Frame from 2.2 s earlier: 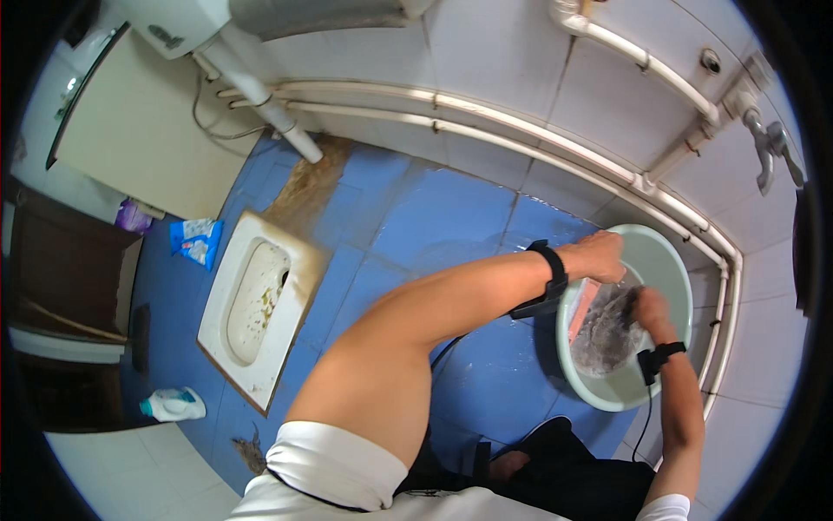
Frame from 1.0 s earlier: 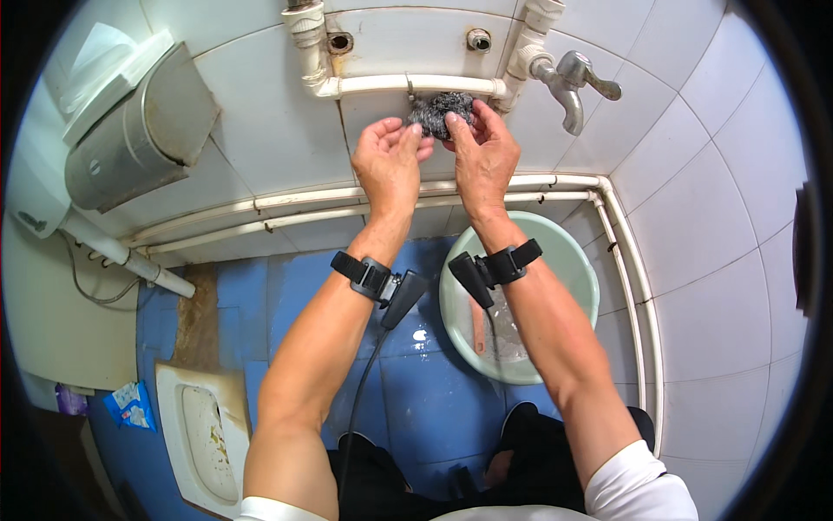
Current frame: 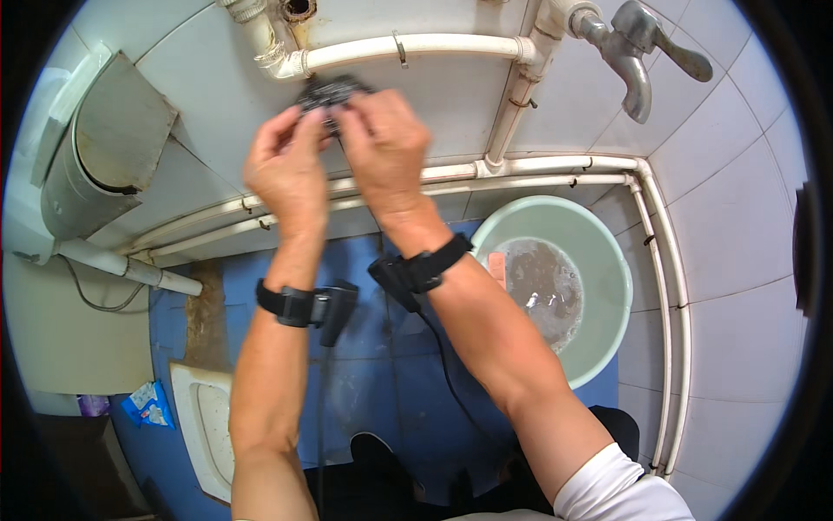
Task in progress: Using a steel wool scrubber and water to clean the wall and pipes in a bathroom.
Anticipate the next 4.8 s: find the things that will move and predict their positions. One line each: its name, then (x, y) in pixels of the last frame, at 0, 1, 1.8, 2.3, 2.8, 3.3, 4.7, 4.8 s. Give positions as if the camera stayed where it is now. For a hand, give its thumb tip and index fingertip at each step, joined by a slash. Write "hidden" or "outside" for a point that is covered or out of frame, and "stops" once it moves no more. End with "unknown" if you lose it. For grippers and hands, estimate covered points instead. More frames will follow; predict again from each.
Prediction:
steel wool scrubber: (332, 99) (308, 148) (251, 119) (244, 148) (258, 173) (259, 185) (332, 155) (335, 145)
left hand: (323, 108)/(308, 104) (294, 146)/(285, 144) (247, 131)/(237, 132) (236, 156)/(232, 157) (247, 172)/(243, 171) (251, 186)/(247, 185) (327, 154)/(322, 156) (330, 151)/(324, 153)
right hand: (350, 104)/(359, 97) (318, 155)/(318, 136) (261, 137)/(257, 122) (250, 158)/(243, 146) (261, 175)/(256, 162) (262, 185)/(252, 175) (346, 158)/(342, 144) (348, 155)/(345, 140)

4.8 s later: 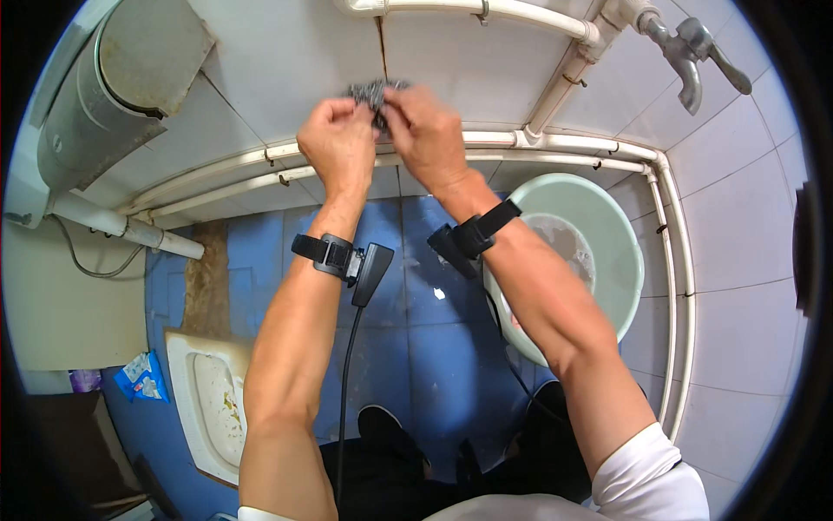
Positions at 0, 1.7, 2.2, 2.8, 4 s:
steel wool scrubber: (376, 98) (504, 104) (500, 100) (464, 59) (387, 119)
left hand: (368, 104)/(361, 106) (493, 103)/(484, 106) (492, 100)/(485, 101) (437, 72)/(426, 74) (383, 121)/(374, 120)
right hand: (390, 108)/(389, 93) (518, 110)/(520, 97) (505, 114)/(508, 111) (469, 81)/(473, 74) (396, 130)/(404, 139)

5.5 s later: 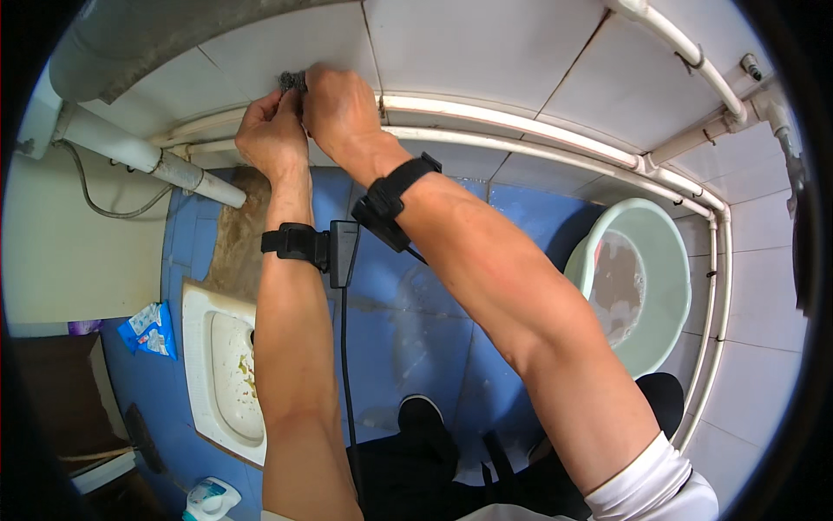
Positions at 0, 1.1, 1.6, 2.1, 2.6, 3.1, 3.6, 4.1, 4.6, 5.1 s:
steel wool scrubber: (294, 85) (656, 256) (691, 266) (744, 305) (769, 341) (662, 258) (591, 301) (613, 295) (663, 187) hidden
left hand: (294, 87)/(287, 90) (650, 237)/(633, 241) (650, 216)/(638, 220) (650, 208)/(637, 214) (646, 198)/(634, 205) (640, 190)/(629, 198) (634, 252)/(621, 245) (630, 255)/(617, 247) (659, 207)/(648, 186) (640, 15)/(613, 0)
right hand: (315, 94)/(320, 93) (663, 252)/(658, 253) (695, 247)/(684, 269) (739, 288)/(726, 294) (774, 319)/(774, 322) (665, 248)/(654, 257) (594, 302)/(592, 287) (615, 306)/(608, 295) (662, 190)/(664, 172) unknown

